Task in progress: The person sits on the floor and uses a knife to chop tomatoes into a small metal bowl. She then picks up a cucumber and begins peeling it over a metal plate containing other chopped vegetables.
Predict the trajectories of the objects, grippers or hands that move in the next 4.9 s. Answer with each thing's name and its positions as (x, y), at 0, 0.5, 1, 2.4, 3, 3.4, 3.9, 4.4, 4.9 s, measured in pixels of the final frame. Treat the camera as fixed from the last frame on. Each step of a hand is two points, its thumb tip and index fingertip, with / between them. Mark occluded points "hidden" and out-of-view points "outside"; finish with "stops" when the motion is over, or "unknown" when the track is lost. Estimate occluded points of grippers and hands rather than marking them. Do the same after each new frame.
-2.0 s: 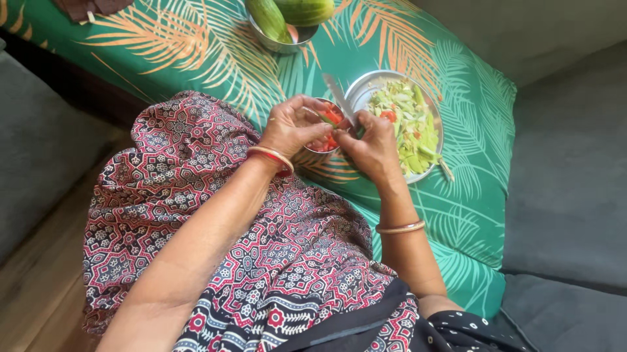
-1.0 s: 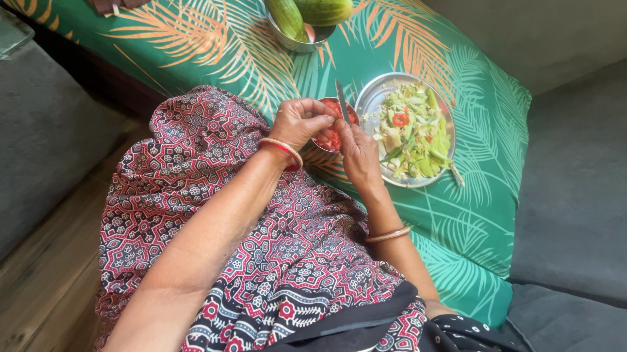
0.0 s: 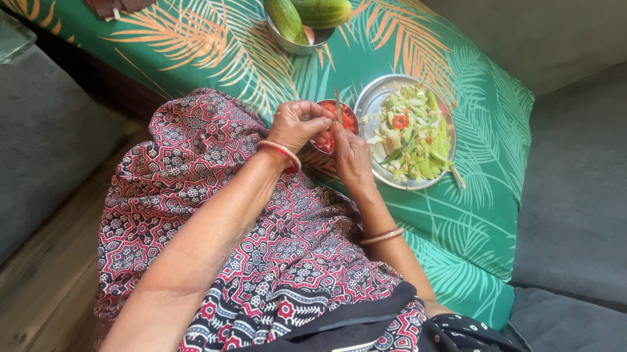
right hand: (336, 122)/(322, 136) (336, 125)/(320, 140) (337, 124)/(328, 150) (337, 127)/(329, 149) (336, 125)/(330, 147) (340, 122)/(332, 156) (338, 124)/(330, 144) (335, 127)/(327, 141) (335, 126)/(329, 149)

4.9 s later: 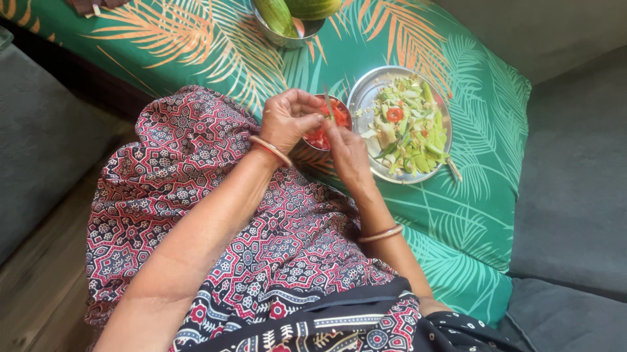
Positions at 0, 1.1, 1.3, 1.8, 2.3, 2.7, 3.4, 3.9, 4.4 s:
green-handled kitchen knife: (331, 113) (343, 106) (342, 105) (343, 103) (338, 106) (333, 109) (341, 104) (332, 108) (337, 105)
right hand: (330, 121)/(325, 145) (339, 115)/(342, 133) (347, 114)/(347, 124) (336, 116)/(340, 119) (335, 118)/(331, 133) (331, 117)/(340, 130) (332, 117)/(341, 127) (330, 116)/(318, 124) (338, 114)/(349, 126)

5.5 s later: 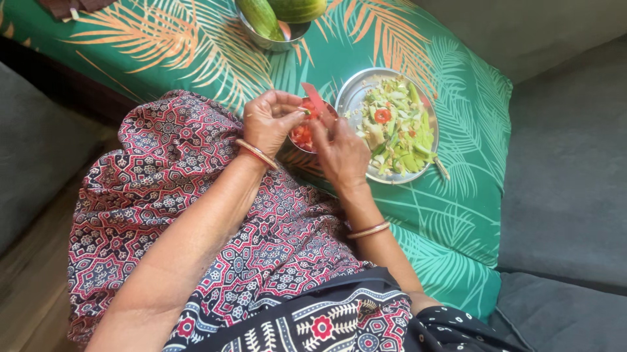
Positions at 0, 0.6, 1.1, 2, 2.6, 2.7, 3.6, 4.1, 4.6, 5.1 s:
green-handled kitchen knife: (322, 110) (318, 112) (313, 116) (327, 98) (428, 131) (411, 147) (434, 130) (447, 110) (416, 113) (421, 101)
green chili pepper: hidden hidden hidden hidden hidden hidden hidden (424, 127) (376, 136) (349, 131)
left hand: (303, 112)/(298, 102) (308, 118)/(305, 106) (304, 121)/(304, 111) (308, 118)/(307, 102) (310, 107)/(308, 94) (310, 106)/(307, 95) (314, 115)/(313, 112) (310, 115)/(308, 112) (369, 130)/(368, 126) (337, 92)/(335, 82)
right hand: (317, 123)/(324, 121) (314, 124)/(317, 133) (312, 125)/(315, 137) (316, 124)/(318, 118) (414, 150)/(419, 148) (402, 167)/(408, 165) (413, 146)/(418, 143) (421, 129)/(424, 124) (389, 141)/(388, 130) (406, 118)/(409, 113)

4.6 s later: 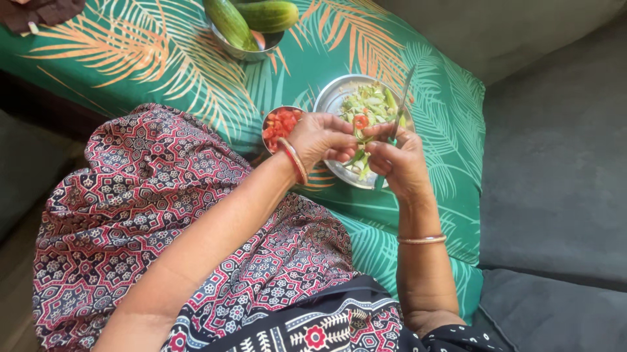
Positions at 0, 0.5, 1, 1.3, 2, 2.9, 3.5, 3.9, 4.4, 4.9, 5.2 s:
green-handled kitchen knife: (399, 117) (402, 105) (332, 112) (370, 114) (312, 123) (297, 131) (298, 129) (296, 129) (295, 133) (293, 134) (297, 137)
green chili pepper: (362, 140) (335, 136) (337, 130) (324, 119) (285, 129) (287, 134) (289, 134) (288, 135) (288, 136) (286, 135) (291, 140)
left hand: (354, 135)/(353, 131) (322, 98)/(320, 88) (294, 108)/(291, 96) (317, 126)/(317, 110) (281, 130)/(281, 123) (287, 136)/(290, 129) stops
right hand: (374, 145)/(373, 134) (388, 122)/(391, 118) (333, 133)/(340, 129) (349, 121)/(345, 111) (317, 138)/(315, 156) (297, 141)/(297, 157) (296, 138)/(291, 151) (295, 139)/(295, 151) (303, 135)/(307, 166) (295, 137)/(281, 154) (304, 138)/(310, 169)

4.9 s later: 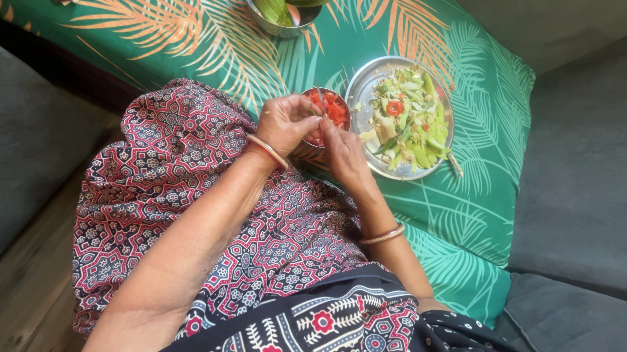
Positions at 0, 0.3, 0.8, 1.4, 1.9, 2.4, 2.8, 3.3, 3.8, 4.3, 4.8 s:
green-handled kitchen knife: (324, 115) (328, 119) (331, 114) (328, 115) (330, 112) (328, 114) (329, 111) (327, 115) (326, 112) (334, 103) (330, 106)
left hand: (320, 117)/(321, 111) (320, 117)/(321, 112) (318, 115)/(320, 112) (320, 118)/(323, 112) (317, 116)/(319, 113) (316, 112)/(317, 109) (318, 115)/(322, 112) (319, 118)/(322, 118) (316, 118)/(319, 120) (308, 107)/(310, 105) (317, 116)/(320, 115)
right hand: (327, 119)/(310, 135) (336, 119)/(340, 153) (327, 124)/(318, 138) (331, 118)/(329, 154) (329, 121)/(315, 137) (333, 119)/(330, 151) (327, 122)/(316, 135) (328, 124)/(319, 140) (321, 124)/(333, 137) (342, 112)/(347, 125) (323, 122)/(330, 134)

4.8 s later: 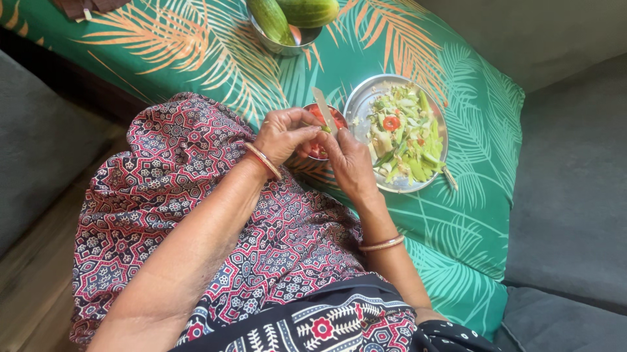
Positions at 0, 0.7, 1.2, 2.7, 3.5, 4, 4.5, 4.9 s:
green-handled kitchen knife: (329, 119) (334, 120) (331, 116) (336, 112) (402, 122) (409, 111) (380, 118) (439, 108)
green chili pepper: (323, 128) (313, 120) (319, 126) (312, 120) hidden hidden hidden hidden
left hand: (316, 129)/(319, 128) (308, 121)/(312, 119) (311, 125)/(312, 122) (308, 118)/(305, 118) (317, 118)/(320, 105) (311, 116)/(314, 105) stops
right hand: (322, 135)/(328, 145) (329, 130)/(340, 147) (326, 133)/(333, 137) (332, 124)/(342, 127) (404, 146)/(412, 138) (401, 131)/(400, 128) (389, 130)/(398, 128) (420, 124)/(427, 122)

